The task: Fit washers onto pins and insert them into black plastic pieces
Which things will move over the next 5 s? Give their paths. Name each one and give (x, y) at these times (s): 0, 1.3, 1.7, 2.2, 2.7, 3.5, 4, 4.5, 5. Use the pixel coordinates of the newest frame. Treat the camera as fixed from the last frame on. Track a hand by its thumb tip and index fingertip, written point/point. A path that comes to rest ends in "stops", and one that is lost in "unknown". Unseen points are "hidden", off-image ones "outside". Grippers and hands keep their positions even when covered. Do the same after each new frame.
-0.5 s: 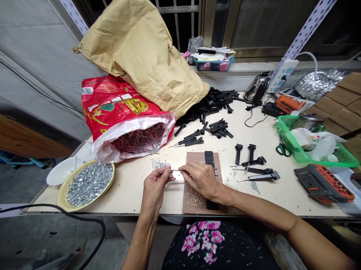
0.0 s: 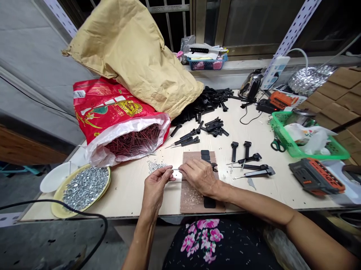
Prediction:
black plastic piece with metal pin: (178, 170) (177, 167) (177, 167) (177, 166) (177, 166) (183, 174) (188, 176) (185, 175) (185, 170)
left hand: (171, 171)/(171, 168) (173, 167)/(173, 168) (172, 166)/(172, 166) (173, 166)/(172, 165) (172, 166)/(172, 165) (118, 197)/(121, 195) (118, 204)/(124, 203) (133, 176)/(138, 173) (147, 162)/(148, 163)
right hand: (181, 171)/(182, 171) (179, 168)/(182, 169) (180, 168)/(181, 168) (179, 167)/(182, 168) (179, 166)/(180, 167) (186, 175)/(186, 175) (192, 178)/(191, 177) (190, 177)/(189, 178) (188, 171)/(185, 170)

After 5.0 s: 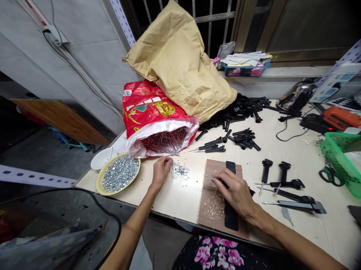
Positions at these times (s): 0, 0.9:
black plastic piece with metal pin: (212, 177) (208, 162)
left hand: (173, 160)/(173, 161) (204, 162)/(201, 159)
right hand: (216, 179)/(212, 178) (212, 165)/(210, 165)

